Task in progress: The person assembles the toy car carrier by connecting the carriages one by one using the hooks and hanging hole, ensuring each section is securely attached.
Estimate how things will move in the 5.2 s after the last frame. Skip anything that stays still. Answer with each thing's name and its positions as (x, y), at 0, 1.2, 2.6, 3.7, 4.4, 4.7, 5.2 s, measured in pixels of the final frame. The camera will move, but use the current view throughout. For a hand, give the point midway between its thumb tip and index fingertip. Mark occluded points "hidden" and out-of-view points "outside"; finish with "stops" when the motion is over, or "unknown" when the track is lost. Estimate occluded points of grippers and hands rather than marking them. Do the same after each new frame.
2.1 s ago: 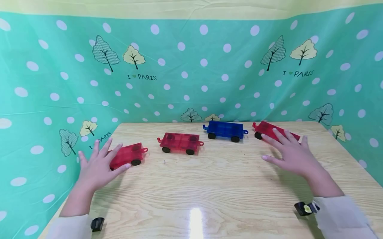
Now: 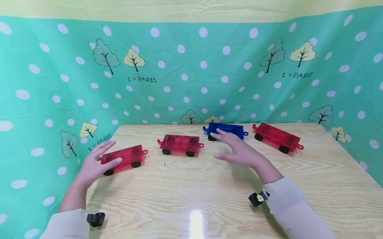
red toy carriage: (123, 158) (123, 158) (126, 158) (126, 157) (131, 154) (133, 155) (134, 155)
red toy carriage: (180, 145) (180, 145) (179, 145) (179, 151) (178, 155) stops
left hand: (113, 150) (122, 156) (126, 157) (126, 157) (131, 154) (133, 155) (135, 155)
right hand: (211, 145) (187, 147) (182, 145) (184, 152) (182, 155) stops

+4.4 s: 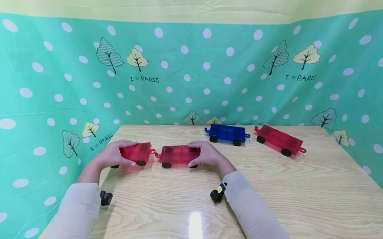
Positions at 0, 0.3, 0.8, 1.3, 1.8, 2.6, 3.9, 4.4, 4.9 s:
right hand: (184, 156) (184, 156) (184, 156) (186, 157) (193, 154) (207, 146) (226, 135) stops

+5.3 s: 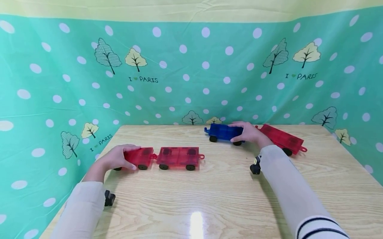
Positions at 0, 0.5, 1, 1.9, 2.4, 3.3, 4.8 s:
blue toy carriage: (227, 133) (227, 135) (227, 137) (230, 143) (230, 146) (231, 153) hidden
left hand: (135, 158) (135, 158) (135, 158) (135, 158) (135, 158) (135, 158) (151, 155)
right hand: (228, 133) (230, 135) (230, 138) (233, 144) (234, 148) (234, 155) unknown

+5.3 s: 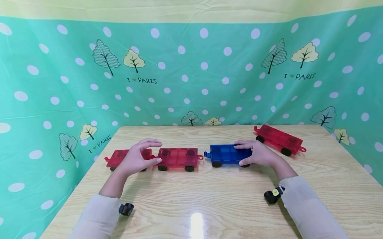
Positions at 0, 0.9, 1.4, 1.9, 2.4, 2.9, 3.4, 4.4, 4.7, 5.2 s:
blue toy carriage: hidden (231, 154) (231, 155) (230, 154) (230, 154) (230, 154) (228, 156) (223, 157) (222, 158) (220, 158)
left hand: (158, 153) (174, 154) (182, 158) (186, 159) (188, 159) (187, 158) (187, 156) (185, 159) stops

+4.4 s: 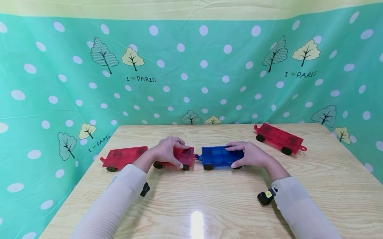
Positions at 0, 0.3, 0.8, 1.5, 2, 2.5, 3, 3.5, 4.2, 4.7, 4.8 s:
right hand: (226, 159) (227, 159) (230, 160) (241, 152) (250, 147) (261, 142) (273, 138) stops

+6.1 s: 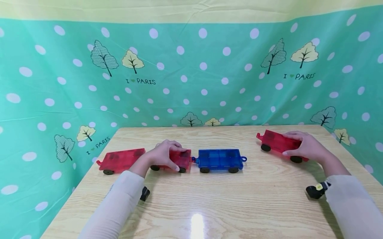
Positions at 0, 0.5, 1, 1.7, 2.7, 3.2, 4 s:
red toy carriage: (284, 145) (285, 148) (285, 152) (280, 158) (276, 160) stops
left hand: (181, 160) (180, 161) (180, 160) (180, 161) (186, 160) (195, 159) (213, 161)
right hand: (282, 145) (283, 148) (284, 152) (279, 159) (274, 162) stops

